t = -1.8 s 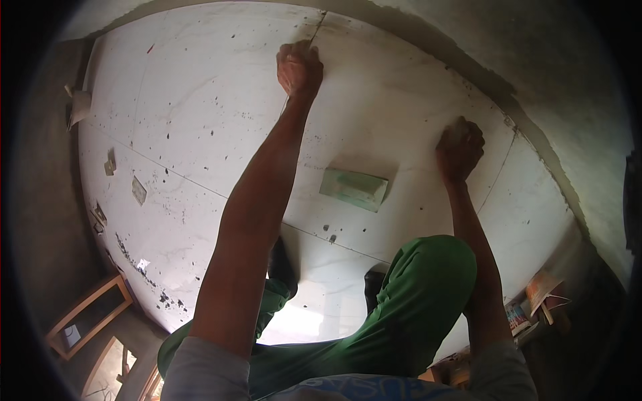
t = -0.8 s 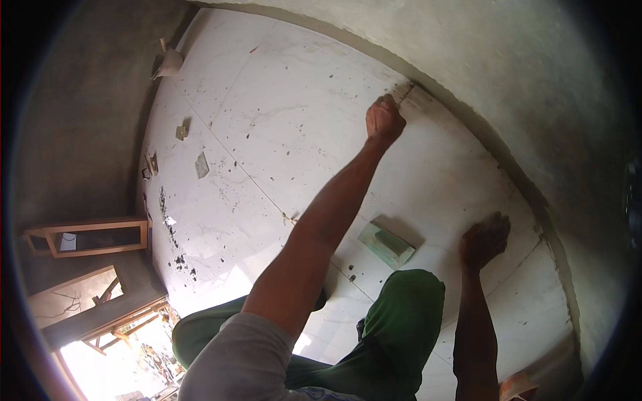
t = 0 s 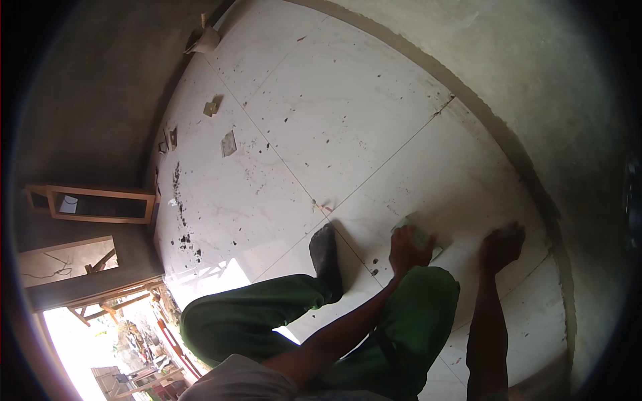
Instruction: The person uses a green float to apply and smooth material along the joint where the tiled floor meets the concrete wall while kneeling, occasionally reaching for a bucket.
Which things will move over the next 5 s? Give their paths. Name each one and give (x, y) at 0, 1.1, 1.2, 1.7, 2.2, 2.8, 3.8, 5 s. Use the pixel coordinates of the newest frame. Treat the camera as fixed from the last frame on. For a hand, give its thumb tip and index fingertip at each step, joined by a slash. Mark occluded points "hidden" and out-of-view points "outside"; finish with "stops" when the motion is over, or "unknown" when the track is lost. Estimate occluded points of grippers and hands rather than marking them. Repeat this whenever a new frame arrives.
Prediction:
green plastering float: (418, 239) (400, 148) (415, 141) (338, 122) (332, 127) (334, 126) (430, 57) (404, 50)
left hand: (429, 233)/(415, 231) (386, 142)/(399, 136) (405, 139)/(412, 129) (330, 120)/(337, 121) (337, 132)/(329, 126) (332, 131)/(331, 127) (427, 60)/(425, 62) (412, 57)/(410, 63)
right hand: (502, 230)/(518, 221) (462, 178)/(477, 159) (462, 179)/(478, 160) (466, 182)/(480, 159) (444, 74)/(430, 59) (436, 131)/(440, 115) (459, 169)/(482, 158) (452, 166)/(476, 156)

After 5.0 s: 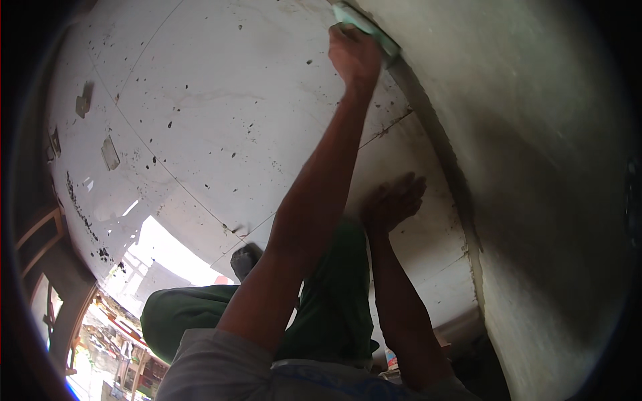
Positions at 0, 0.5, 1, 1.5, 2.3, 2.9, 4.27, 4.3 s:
green plastering float: (367, 30) (366, 39) (421, 126) (310, 179) outside outside outside outside
left hand: (373, 40)/(364, 43) (356, 40)/(348, 37) (412, 116)/(409, 107) (294, 175)/(304, 161) outside outside outside outside
right hand: (385, 183)/(415, 176) (379, 179)/(410, 171) (394, 180)/(421, 173) (397, 183)/(422, 175) (251, 54)/(269, 23) (267, 58)/(281, 28) (260, 102)/(278, 69) (258, 102)/(277, 70)

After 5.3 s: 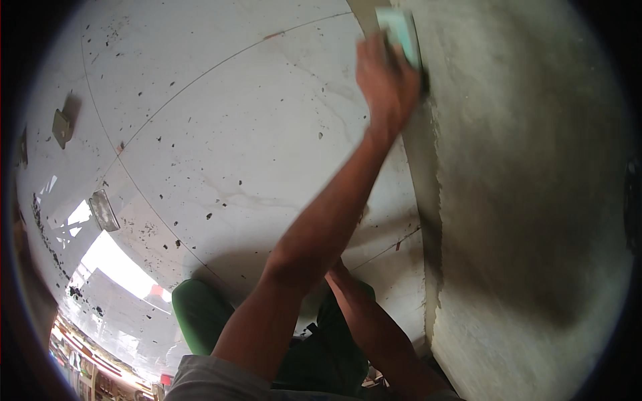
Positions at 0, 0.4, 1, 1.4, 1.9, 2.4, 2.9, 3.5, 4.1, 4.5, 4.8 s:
green plastering float: (403, 45) (420, 66) (400, 10) (409, 41) (417, 77) (384, 64) (411, 161) (432, 100) outside outside outside
left hand: (397, 44)/(386, 31) (408, 53)/(400, 38) (392, 15)/(387, 6) outside (408, 89)/(402, 83) (381, 80)/(368, 64) (407, 165)/(398, 155) (429, 103)/(415, 89) outside outside outside
right hand: (308, 215)/(336, 190) (313, 218)/(337, 194) (309, 214)/(334, 188) (308, 214)/(334, 186) (315, 219)/(335, 194) (302, 211)/(330, 182) (302, 216)/(325, 188) (319, 218)/(343, 196) (288, 108)/(307, 69) (282, 98)/(316, 57) (294, 97)/(325, 64)

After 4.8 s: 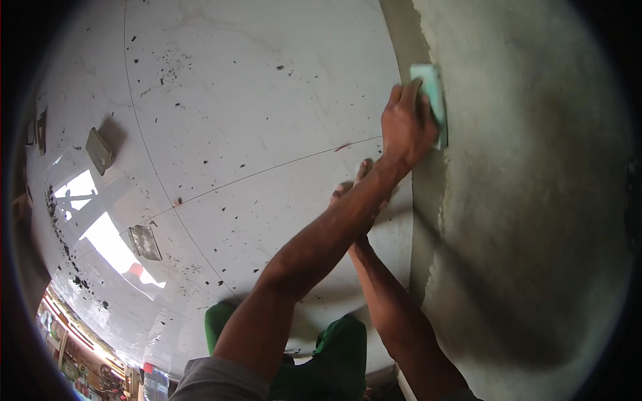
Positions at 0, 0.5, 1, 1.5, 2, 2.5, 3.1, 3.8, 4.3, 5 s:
green plastering float: (430, 104) (390, 11) (390, 52) (419, 83) (437, 78) (386, 23) (419, 65) (409, 43) (436, 100) (437, 159)
left hand: (423, 78)/(415, 73) (379, 9)/(372, 2) (387, 53)/(380, 47) (411, 76)/(405, 64) (424, 71)/(418, 54) (383, 31)/(374, 22) (417, 91)/(409, 71) (400, 52)/(399, 29) (425, 99)/(427, 88) (427, 162)/(431, 137)
right hand: (332, 188)/(363, 163) (316, 190)/(347, 163) (325, 192)/(351, 167) (339, 191)/(362, 166) (339, 192)/(364, 168) (320, 187)/(351, 160) (331, 191)/(359, 164) (321, 190)/(350, 162) (336, 194)/(359, 169) (329, 187)/(355, 162)

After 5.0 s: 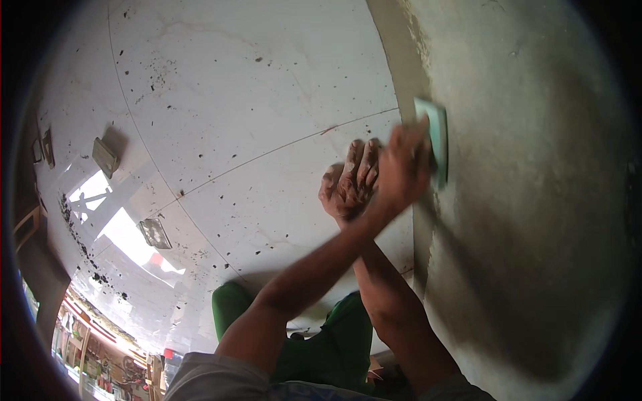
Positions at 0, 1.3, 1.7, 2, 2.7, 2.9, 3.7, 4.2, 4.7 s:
green plastering float: (434, 141) (420, 156) (417, 160) (398, 77) (414, 52) (429, 147) (444, 163) (428, 143) (422, 240)
left hand: (424, 144)/(427, 118) (409, 153)/(409, 146) (405, 156)/(402, 137) (391, 81)/(388, 74) (400, 33)/(385, 28) (426, 150)/(416, 127) (433, 152)/(430, 144) (418, 139)/(411, 121) (418, 237)/(417, 226)
right hand: (331, 169)/(356, 144) (330, 170)/(353, 143) (327, 170)/(354, 143) (324, 171)/(354, 145) (324, 171)/(352, 144) (330, 169)/(359, 144) (333, 267)/(347, 252) (328, 265)/(340, 250) (324, 264)/(342, 251)

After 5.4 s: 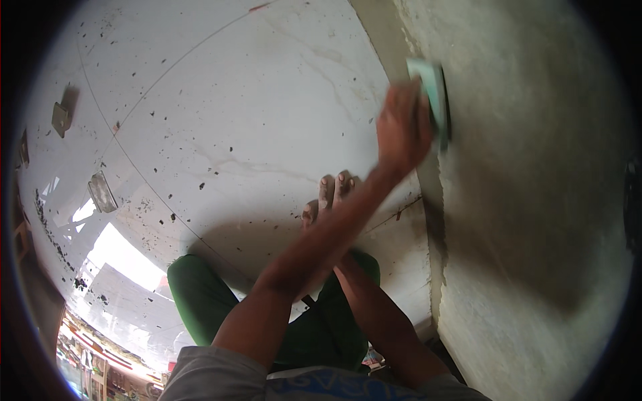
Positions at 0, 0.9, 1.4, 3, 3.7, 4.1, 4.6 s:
green plastering float: (431, 100) (397, 37) (416, 63) (407, 67) (363, 14) (391, 62) (420, 130)
left hand: (422, 97)/(418, 76) (389, 38)/(375, 19) (405, 70)/(404, 36) (399, 83)/(406, 52) (370, 22)/(362, 16) outside (409, 115)/(408, 116)
right hand: (311, 206)/(328, 180) (310, 210)/(329, 188) (324, 210)/(334, 189) (312, 208)/(331, 186) stops

